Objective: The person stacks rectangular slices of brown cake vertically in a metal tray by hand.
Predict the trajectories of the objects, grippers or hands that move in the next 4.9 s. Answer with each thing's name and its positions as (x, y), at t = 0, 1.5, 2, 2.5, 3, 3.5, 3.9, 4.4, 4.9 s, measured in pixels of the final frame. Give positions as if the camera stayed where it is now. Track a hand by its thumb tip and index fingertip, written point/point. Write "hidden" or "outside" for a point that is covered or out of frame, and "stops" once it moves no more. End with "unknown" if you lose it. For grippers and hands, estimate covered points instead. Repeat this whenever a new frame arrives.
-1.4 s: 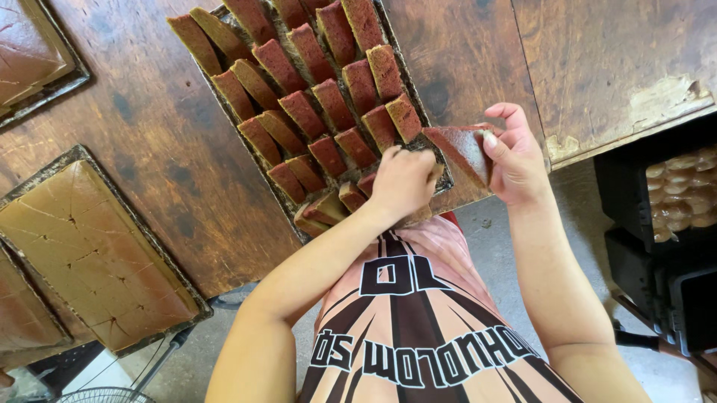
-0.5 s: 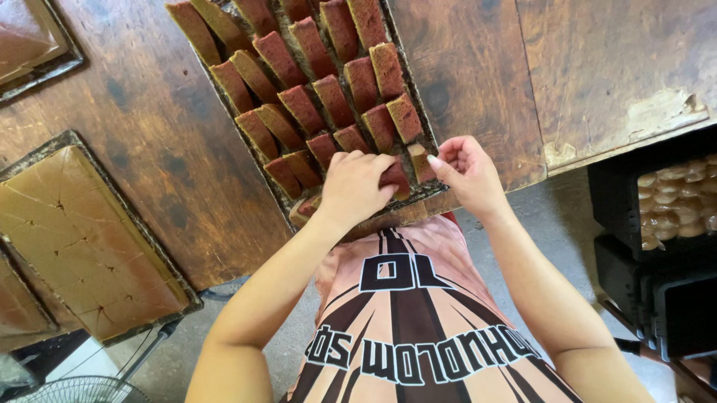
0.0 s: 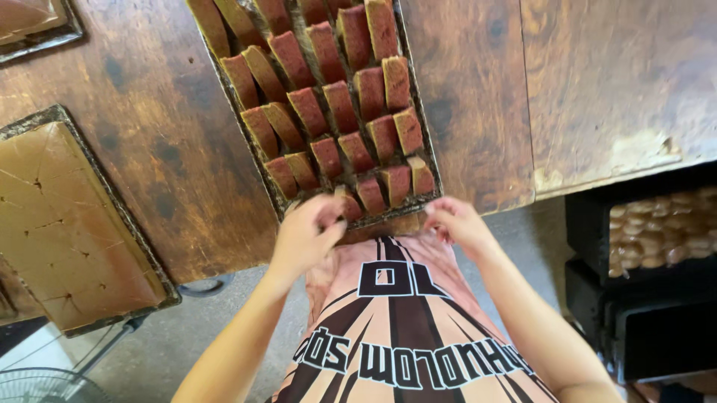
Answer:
metal tray of upright cake slices: (323, 98) (260, 16) outside outside outside stops
metal tray of golden-brown cake: (65, 226) (65, 226) (65, 226) (65, 226) (65, 226) (65, 226) (65, 226) (96, 336) (109, 312)
left hand: (338, 229)/(337, 208) (255, 141)/(266, 143) (214, 51)/(220, 59) (202, 44)/(212, 43) (167, 293)/(170, 286) outside (128, 363)/(126, 365) (111, 349)/(122, 351) (95, 338)/(120, 331)
right hand: (430, 211)/(430, 212) (399, 82)/(389, 83) outside outside (221, 107)/(202, 70) (243, 304)/(215, 287) (254, 326)/(250, 321) (249, 345)/(251, 333) (250, 335)/(250, 323)

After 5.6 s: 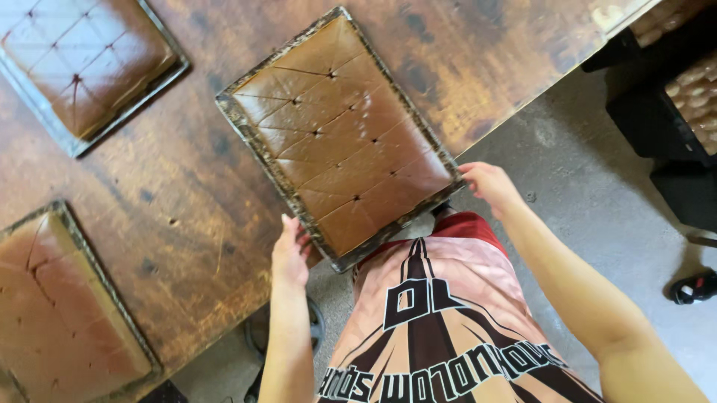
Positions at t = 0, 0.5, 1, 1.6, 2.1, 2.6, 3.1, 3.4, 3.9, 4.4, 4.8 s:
metal tray of golden-brown cake: (339, 139) (472, 41) outside outside outside stops
metal tray of reddish-brown cake: (81, 58) (81, 58) (81, 58) (81, 58) (81, 58) (81, 58) (81, 58) (81, 58) (81, 58) (81, 58) (107, 22)
left hand: (283, 219)/(302, 216) (420, 112)/(429, 116) outside outside outside (506, 21)/(499, 25) (427, 161)/(424, 158) (362, 169)/(360, 165) (293, 234)/(293, 231) (134, 175)/(147, 165) (90, 87)/(101, 89)
right hand: (465, 177)/(456, 172) (613, 89)/(600, 86) outside outside outside outside (461, 99)/(452, 99) (382, 106)/(376, 103) (263, 195)/(259, 195) (188, 107)/(184, 100) (194, 8)/(196, 2)

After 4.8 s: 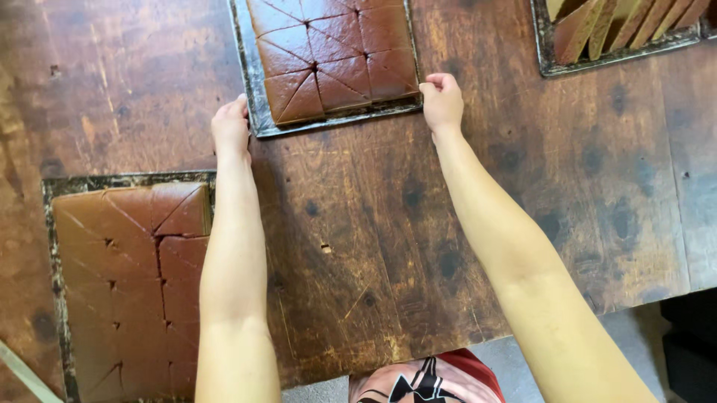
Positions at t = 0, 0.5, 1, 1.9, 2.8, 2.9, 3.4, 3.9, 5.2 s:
metal tray of reddish-brown cake: (327, 50) (325, 36) (364, 90) (527, 317) outside outside outside outside outside
left hand: (243, 96)/(248, 100) (257, 98)/(251, 106) (288, 176)/(288, 174) (398, 366)/(407, 357) (614, 300)/(603, 293) (631, 288)/(614, 281) (682, 242)/(662, 245) (667, 228)/(650, 232) outside
right hand: (424, 83)/(428, 77) (422, 77)/(429, 80) (460, 147)/(455, 155) (567, 369)/(555, 360) outside outside outside outside outside

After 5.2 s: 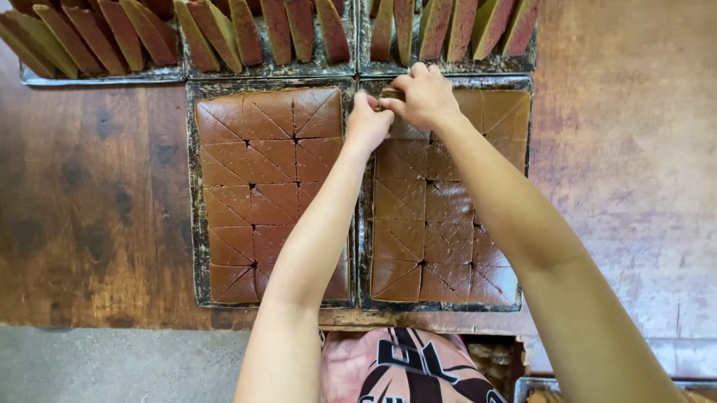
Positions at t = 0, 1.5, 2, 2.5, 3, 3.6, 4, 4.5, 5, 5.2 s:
golden-brown cake slice: hidden (387, 143) (401, 159) (372, 136) (387, 134) (381, 143) stops
golden-brown cake slice: hidden hidden (413, 130) (407, 144) (399, 142) stops
golden-brown cake slice: hidden hidden hidden hidden hidden (393, 194) (379, 181) (388, 174) (376, 180) (376, 180)
golden-brown cake slice: hidden hidden hidden hidden hidden (411, 174) (407, 179) (397, 180) stops
left hand: (387, 113)/(374, 104) (362, 134)/(365, 105) (395, 177)/(387, 150) (384, 149)/(367, 124) (385, 152)/(382, 118) (379, 212)/(378, 192) (396, 176)/(377, 157) (390, 181)/(393, 155) (393, 254)/(390, 227) (380, 251)/(383, 222)
right hand: (386, 105)/(397, 89) (386, 158)/(393, 126) (424, 140)/(413, 106) (408, 140)/(405, 101) (384, 195)/(394, 169) (422, 177)/(414, 157) (412, 202)/(413, 184) (391, 233)/(390, 207) (419, 222)/(415, 196) (414, 221)/(408, 199)

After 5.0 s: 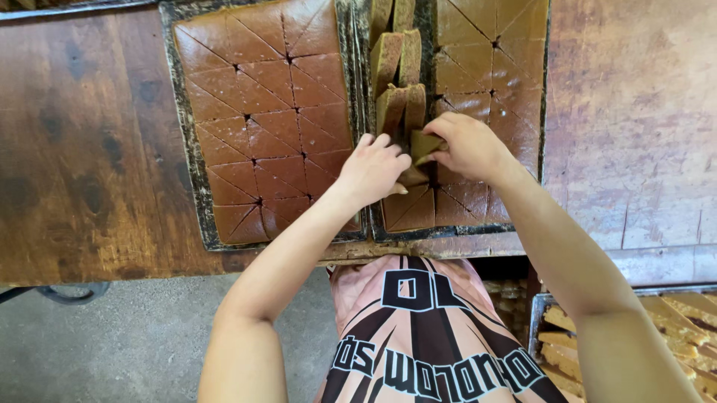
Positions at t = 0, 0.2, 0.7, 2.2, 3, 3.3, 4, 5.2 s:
golden-brown cake slice: (411, 177) (401, 168) (393, 149) (377, 147) stops
golden-brown cake slice: (425, 146) (420, 147) (404, 144) stops
golden-brown cake slice: hidden hidden hidden (393, 218) (381, 186) stops
golden-brown cake slice: hidden hidden hidden (415, 214) (404, 185) stops
golden-brown cake slice: hidden hidden hidden hidden (456, 18) outside outside outside
golden-brown cake slice: hidden hidden hidden hidden hidden (450, 15) outside outside
golden-brown cake slice: hidden hidden hidden hidden hidden hidden (489, 2) (468, 5)
golden-brown cake slice: hidden hidden hidden hidden hidden hidden (507, 26) (519, 17)
left hand: (404, 195)/(400, 165) (390, 192)/(393, 160) (397, 161)/(390, 136) (389, 214)/(403, 177) (421, 79)/(418, 32) (439, 35)/(426, 16) outside outside
right hand: (432, 158)/(428, 128) (427, 157)/(419, 132) (397, 219)/(400, 188) (417, 213)/(410, 193) (424, 12)/outside outside outside (518, 18)/(542, 1)

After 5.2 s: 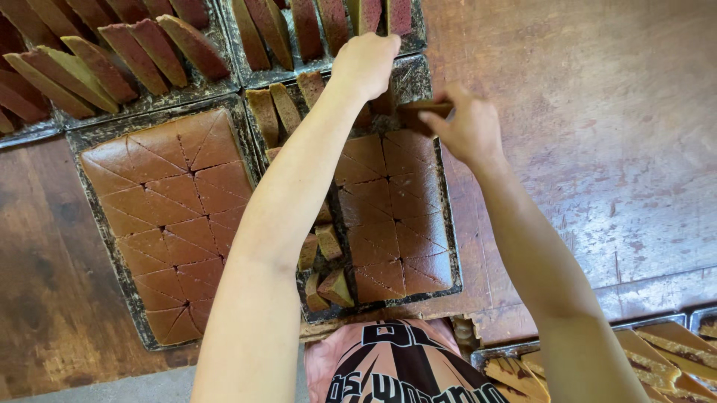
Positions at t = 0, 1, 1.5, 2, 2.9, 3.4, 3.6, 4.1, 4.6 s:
golden-brown cake slice: (383, 101) (390, 87) (390, 93) stops
golden-brown cake slice: (423, 114) (414, 75) (415, 87) stops
golden-brown cake slice: hidden hidden (351, 154) (371, 135) (375, 146) stops
golden-brown cake slice: hidden hidden (359, 179) (366, 180) (348, 153) (338, 155) stops
golden-brown cake slice: hidden hidden hidden hidden hidden (376, 211) (389, 212) (358, 189) (364, 185)
left hand: (378, 66)/(386, 52) (393, 98)/(387, 60) (263, 165)/(277, 133) (376, 195)/(350, 161) (351, 157)/(350, 130) (370, 197)/(364, 183) (384, 228)/(385, 198) (379, 180)/(361, 162) (368, 190)/(360, 160)
right hand: (423, 115)/(440, 99) (414, 100)/(428, 98) (343, 166)/(353, 138) (380, 148)/(368, 117) (355, 213)/(369, 186) (398, 186)/(388, 169) (399, 181)/(390, 162) (380, 221)/(388, 213) (390, 240)/(381, 215)

